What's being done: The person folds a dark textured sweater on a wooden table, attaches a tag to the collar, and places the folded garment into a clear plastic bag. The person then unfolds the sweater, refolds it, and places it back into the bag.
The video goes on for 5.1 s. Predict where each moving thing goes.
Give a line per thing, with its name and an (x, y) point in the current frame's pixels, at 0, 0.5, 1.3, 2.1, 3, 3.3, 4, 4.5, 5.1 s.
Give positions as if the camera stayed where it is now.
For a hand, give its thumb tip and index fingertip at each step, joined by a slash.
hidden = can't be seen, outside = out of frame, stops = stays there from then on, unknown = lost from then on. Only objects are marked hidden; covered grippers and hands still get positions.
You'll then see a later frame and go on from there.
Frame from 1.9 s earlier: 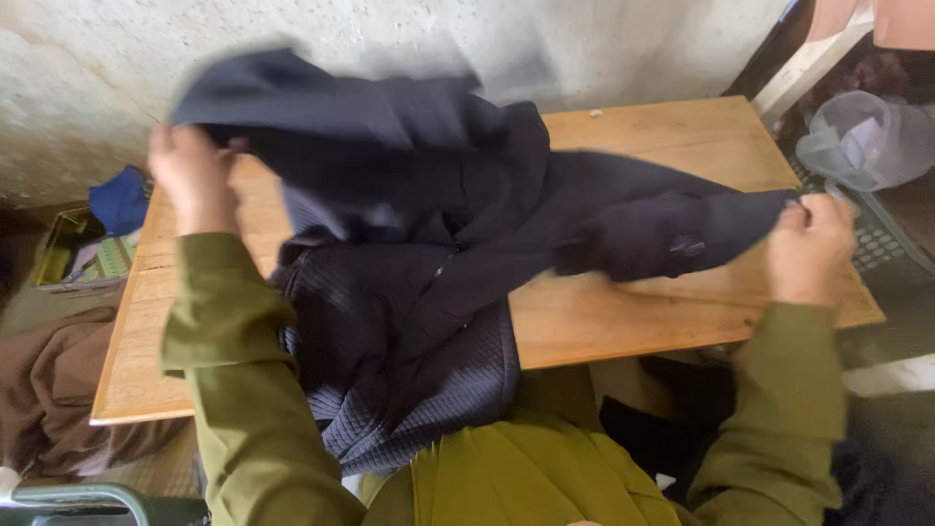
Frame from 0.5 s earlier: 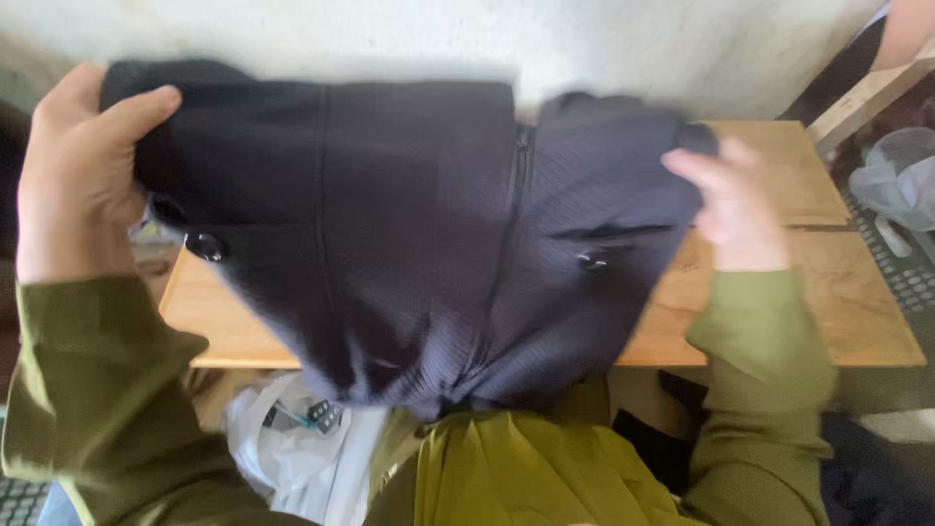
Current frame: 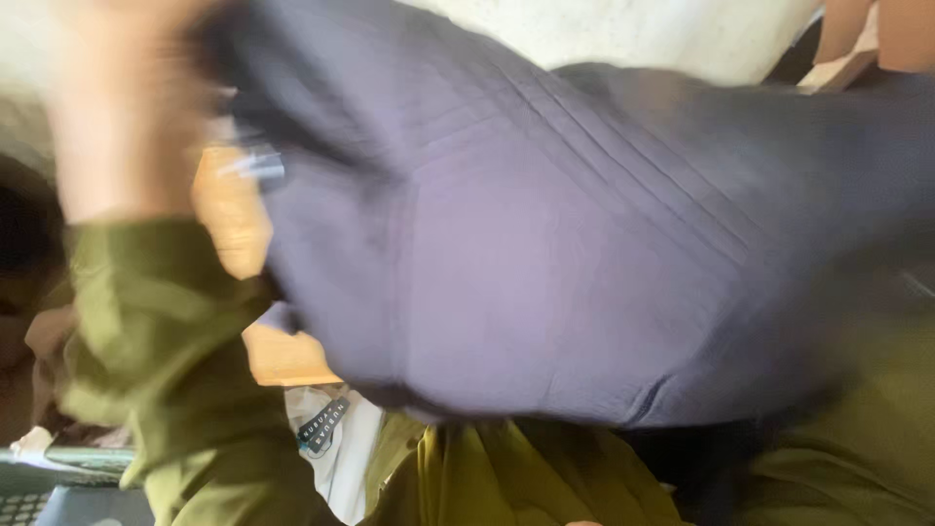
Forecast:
dark navy quilted sweater: (533, 241) (815, 91) (561, 253) (562, 247) (560, 255) (505, 237) (512, 272) (541, 271) (533, 256)
right hand: (788, 8)/outside (669, 184)/(660, 140) (578, 267)/(583, 263) (593, 210)/(607, 177) (699, 254)/(701, 221) (713, 248)/(702, 227) (714, 230)/(733, 201) (737, 238)/(755, 207) (739, 230)/(757, 201)

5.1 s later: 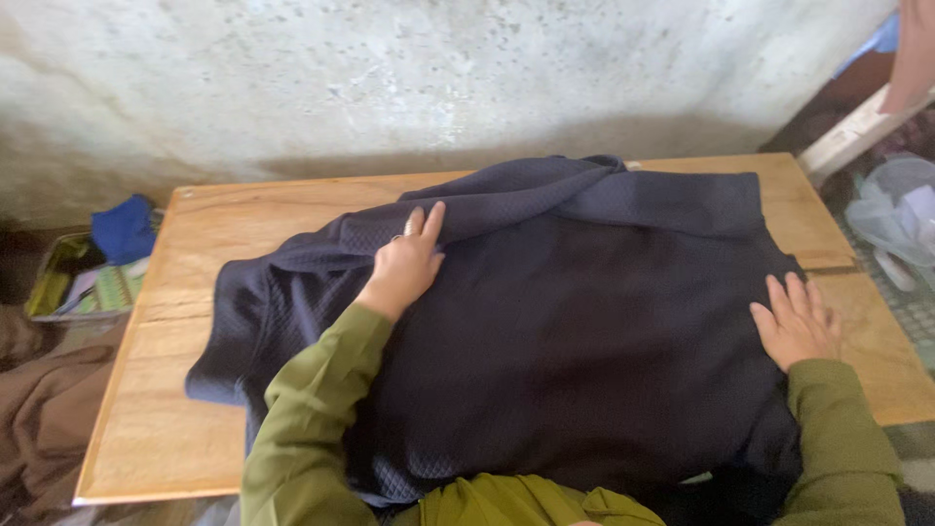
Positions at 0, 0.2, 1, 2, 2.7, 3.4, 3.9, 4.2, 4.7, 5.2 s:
dark navy quilted sweater: (533, 329) (537, 325) (521, 334) (477, 327) (492, 310) (489, 345) (481, 335) (474, 333) (506, 340) (495, 343)
left hand: (433, 255)/(430, 221) (418, 215)/(413, 208) (198, 360)/(226, 395) (348, 293)/(315, 264) (358, 296)/(325, 267) (351, 293)/(318, 268) (340, 294)/(307, 272) (330, 296)/(295, 274) (561, 346)/(559, 336) (643, 320)/(643, 311)
right hand: (755, 309)/(773, 277) (754, 307)/(771, 274) (744, 305)/(763, 273) (708, 226)/(720, 200) (744, 223)/(755, 203) (746, 323)/(754, 316) (846, 218)/(862, 215) (752, 240)/(806, 212) (655, 357)/(655, 345) (628, 294)/(619, 292)

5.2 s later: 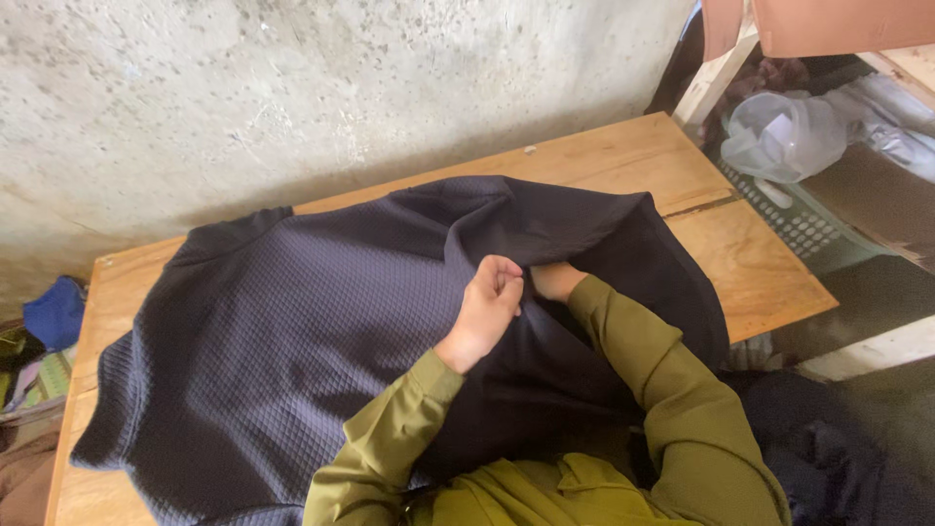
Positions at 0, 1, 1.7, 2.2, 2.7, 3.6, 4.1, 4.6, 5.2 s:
dark navy quilted sweater: (409, 336) (416, 320) (418, 302) (426, 289) (427, 294) (445, 328) (442, 316) (421, 324) (415, 334)
left hand: (518, 281)/(517, 274) (451, 284)/(453, 278) (464, 283)/(452, 258) (466, 285)/(443, 250) (470, 287)/(444, 250) (417, 330)/(387, 297) (210, 320)/(171, 315) (215, 340)/(174, 315) outside
right hand: (527, 268)/(522, 268) (556, 257)/(572, 251) (587, 134)/(599, 129) (604, 126)/(608, 105) (668, 189)/(669, 197) (630, 251)/(654, 219) (600, 237)/(624, 208) (566, 240)/(583, 214) (759, 342)/(784, 334)

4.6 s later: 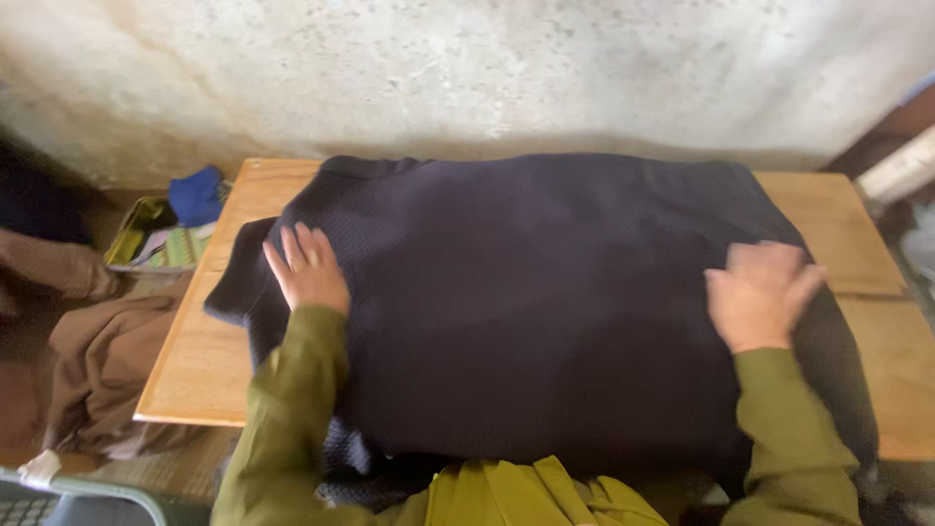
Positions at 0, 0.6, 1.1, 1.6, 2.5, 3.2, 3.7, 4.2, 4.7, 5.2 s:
dark navy quilted sweater: (533, 314) (531, 323) (527, 331) (543, 316) (535, 288) (536, 284) (527, 294) (538, 283) stops
left hand: (342, 264)/(317, 230) (268, 418)/(237, 413) (264, 478)/(263, 445) (223, 395)/(249, 374) (290, 358)/(265, 339) (289, 343)/(267, 334) (282, 324)/(263, 321) (287, 331)/(280, 322) stops
right hand: (710, 280)/(742, 259) (907, 465)/outside (866, 508)/(875, 503) outside (612, 446)/(602, 440) (426, 482)/(417, 454) (763, 274)/(764, 263) (722, 307)/(719, 301) (736, 288)/(737, 286) (693, 296)/(701, 303)

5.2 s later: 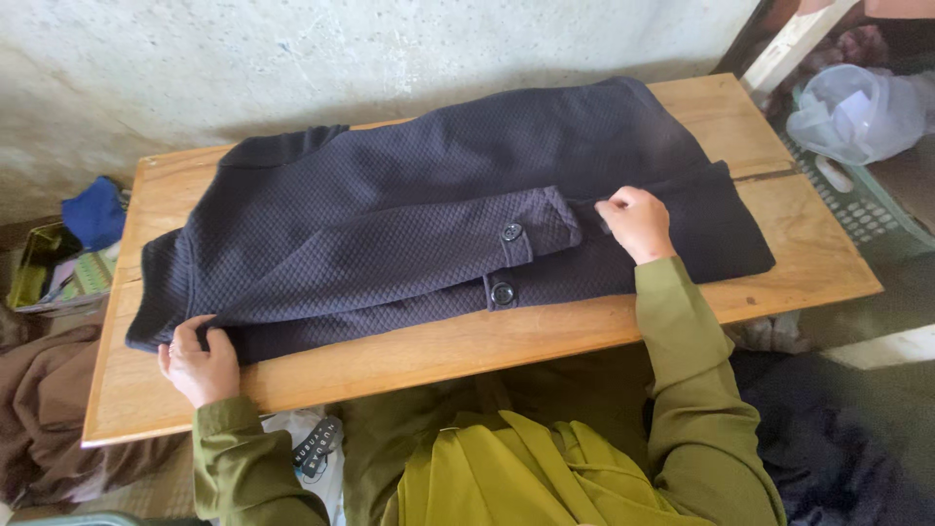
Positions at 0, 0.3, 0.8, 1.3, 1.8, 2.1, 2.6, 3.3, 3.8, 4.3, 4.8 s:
dark navy quilted sweater: (460, 226) (460, 227) (457, 232) (457, 231) (450, 226) (460, 245) (465, 251) (450, 240) (458, 286) (463, 279) (432, 289)
left hand: (212, 333)/(211, 323) (212, 331)/(207, 322) (204, 326)/(212, 326) (324, 287)/(317, 265) (290, 278)/(255, 256) (288, 307)/(242, 284) (232, 248)/(209, 249) (192, 212)/(191, 197) (192, 275)/(182, 258) (199, 275)/(199, 243) (207, 271)/(208, 243)
right hand: (599, 204)/(608, 209) (603, 209)/(607, 203) (637, 154)/(632, 143) (578, 211)/(581, 190) (655, 201)/(682, 177) (691, 235)/(718, 205) (589, 144)/(594, 115) (649, 148)/(652, 126) (758, 271)/(760, 248) (447, 211)/(438, 197) (289, 235)/(274, 223)

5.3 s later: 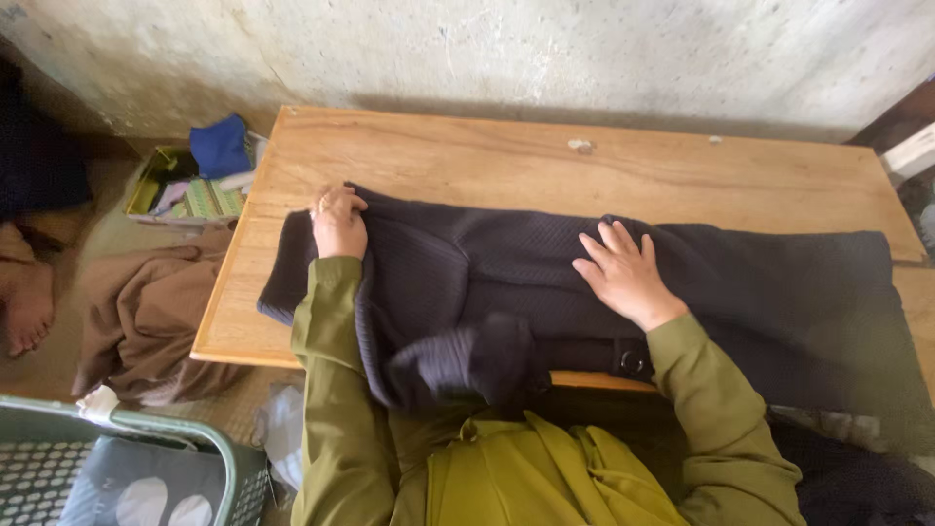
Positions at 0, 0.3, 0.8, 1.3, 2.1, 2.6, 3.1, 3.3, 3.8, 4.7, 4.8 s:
left hand: (352, 208)/(358, 205) (376, 226)/(376, 219) (360, 224)/(370, 231) (340, 247)/(367, 235) (345, 233)/(352, 227) (482, 265)/(453, 231) (500, 270)/(465, 228) (507, 280)/(472, 236) (499, 268)/(460, 230) (329, 200)/(326, 191) (326, 201)/(321, 194)
right hand: (574, 264)/(580, 230) (519, 400)/(506, 361) (772, 263)/(758, 260) (729, 279)/(726, 253) (760, 285)/(757, 269) (784, 265)/(786, 258) (772, 284)/(760, 300) (747, 277)/(747, 280) (767, 266)/(783, 258) (635, 281)/(648, 251) (632, 282)/(646, 252)

